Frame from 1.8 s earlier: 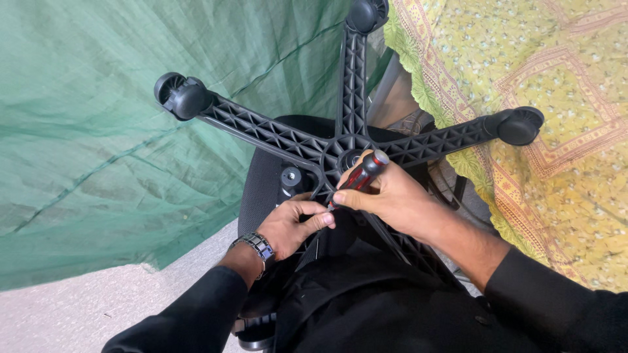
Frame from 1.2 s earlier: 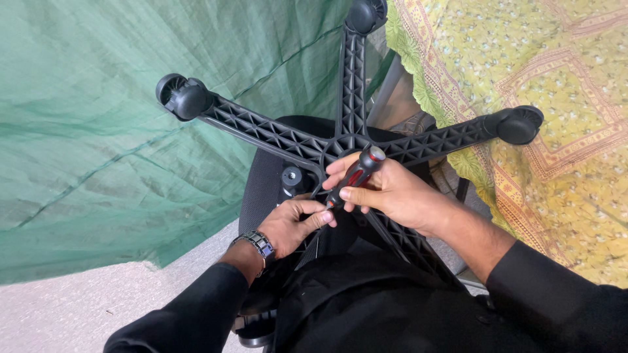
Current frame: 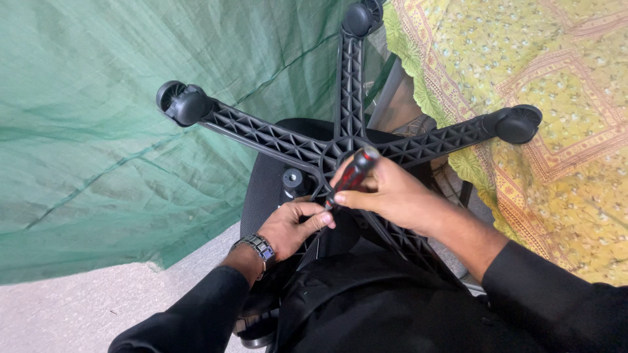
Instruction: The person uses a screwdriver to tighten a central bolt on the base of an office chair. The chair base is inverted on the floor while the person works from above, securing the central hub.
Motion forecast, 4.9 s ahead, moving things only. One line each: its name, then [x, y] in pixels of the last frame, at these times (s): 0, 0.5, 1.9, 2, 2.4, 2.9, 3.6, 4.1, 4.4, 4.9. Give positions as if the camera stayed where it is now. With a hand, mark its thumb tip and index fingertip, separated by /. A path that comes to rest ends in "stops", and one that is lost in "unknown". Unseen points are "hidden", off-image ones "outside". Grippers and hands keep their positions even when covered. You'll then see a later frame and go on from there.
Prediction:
left hand: [332, 217]/[334, 227] [332, 217]/[333, 225] [333, 220]/[331, 226] [333, 222]/[330, 228] [332, 221]/[330, 227] [331, 217]/[333, 226] [329, 213]/[332, 227] [326, 211]/[331, 227] [326, 212]/[331, 219] [330, 225]/[330, 211]
right hand: [338, 200]/[337, 185] [346, 198]/[336, 170] [349, 197]/[340, 177] [344, 200]/[340, 185] [344, 200]/[340, 187] [340, 200]/[339, 187] [335, 199]/[341, 187] [338, 193]/[342, 174] stops

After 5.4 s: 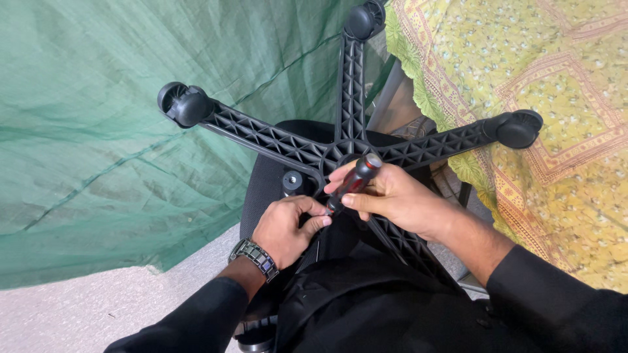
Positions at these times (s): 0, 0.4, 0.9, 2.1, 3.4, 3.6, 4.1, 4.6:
red and black screwdriver: [350, 184] [350, 184] [349, 182] [352, 182] [351, 182] [348, 181] [352, 184] [394, 158]
left hand: [329, 220]/[323, 214] [331, 220]/[329, 212] [328, 220]/[329, 211] [335, 218]/[330, 210] [332, 222]/[326, 213] [332, 218]/[329, 211] [331, 219]/[330, 212] [330, 201]/[324, 192]
right hand: [347, 201]/[337, 182] [351, 205]/[338, 179] [348, 199]/[337, 175] [337, 200]/[343, 185] [340, 199]/[350, 185] [345, 194]/[337, 175] [344, 196]/[338, 184] [384, 143]/[392, 151]

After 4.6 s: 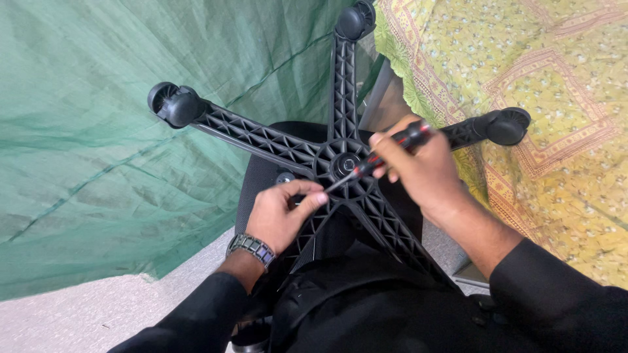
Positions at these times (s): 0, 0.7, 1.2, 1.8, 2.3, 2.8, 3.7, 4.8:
red and black screwdriver: [385, 155] [390, 147] [387, 148] [358, 151] [374, 143] [373, 135] [371, 149] [370, 143]
left hand: [323, 200]/[317, 191] [315, 179]/[298, 157] [312, 179]/[299, 159] [336, 173]/[332, 151] [339, 165]/[336, 154] [340, 158]/[342, 154] [354, 164]/[345, 150] [355, 162]/[345, 146]
right hand: [374, 141]/[383, 148] [373, 142]/[379, 136] [368, 143]/[374, 141] [341, 160]/[339, 142] [349, 150]/[355, 144] [360, 150]/[360, 123] [355, 159]/[372, 147] [367, 159]/[358, 137]

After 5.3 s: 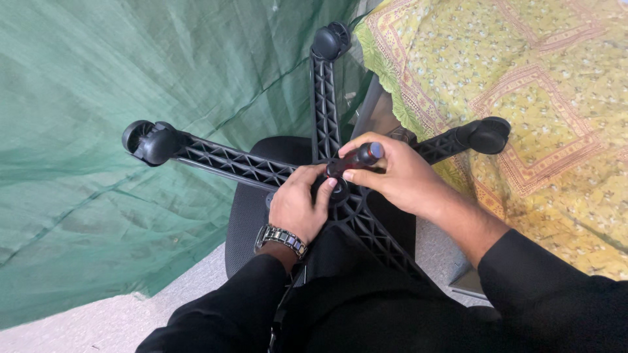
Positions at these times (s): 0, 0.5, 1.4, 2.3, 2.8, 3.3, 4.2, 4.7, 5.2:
red and black screwdriver: [351, 163] [338, 163] [335, 163] [360, 155] [359, 159] [349, 153] [336, 152] [348, 160] [343, 164]
left hand: [335, 178]/[327, 166] [335, 178]/[330, 153] [341, 177]/[322, 158] [346, 167]/[341, 156] [360, 185]/[345, 153] [344, 173]/[340, 132] [338, 169]/[331, 143] [346, 178]/[334, 152] [340, 177]/[335, 156]
right hand: [342, 177]/[341, 157] [331, 176]/[327, 154] [326, 177]/[334, 160] [340, 159]/[347, 150] [339, 164]/[357, 159] [349, 167]/[350, 154] [343, 168]/[336, 143] [330, 171]/[338, 156] [328, 176]/[344, 157]

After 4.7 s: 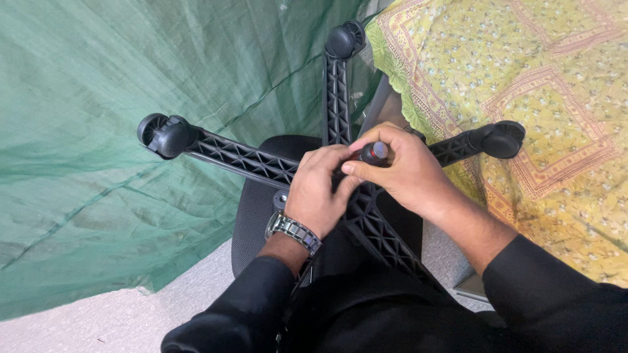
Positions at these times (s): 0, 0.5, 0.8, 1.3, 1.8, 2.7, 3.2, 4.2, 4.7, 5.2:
red and black screwdriver: [363, 158] [358, 162] [362, 164] [359, 159] [362, 160] [355, 162] [355, 158] [354, 168] [350, 160] [350, 159]
left hand: [361, 176]/[350, 149] [354, 175]/[351, 153] [363, 177]/[349, 158] [362, 170]/[345, 149] [365, 174]/[351, 148] [353, 175]/[350, 153] [354, 173]/[347, 149] [348, 180]/[348, 157] [350, 174]/[343, 149] [353, 171]/[343, 147]

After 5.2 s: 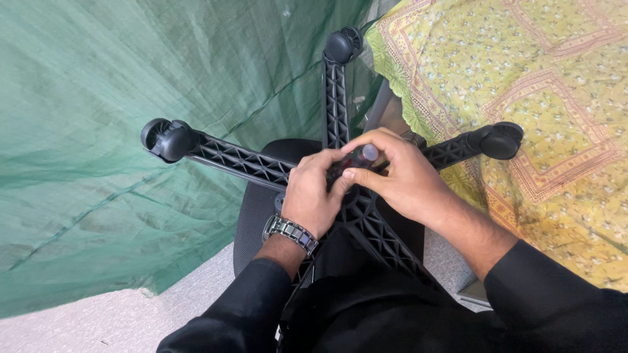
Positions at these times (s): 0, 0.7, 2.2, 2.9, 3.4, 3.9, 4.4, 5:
left hand: [353, 174]/[342, 151] [351, 175]/[344, 150] [354, 186]/[347, 154] [351, 178]/[342, 158] [349, 184]/[344, 163] [347, 189]/[340, 162] [348, 179]/[338, 156] [350, 176]/[337, 149]
right hand: [345, 177]/[344, 153] [347, 176]/[344, 153] [343, 178]/[361, 160] [345, 177]/[357, 156] [341, 180]/[357, 158] [344, 189]/[341, 153] [343, 179]/[344, 154] [347, 177]/[344, 152]

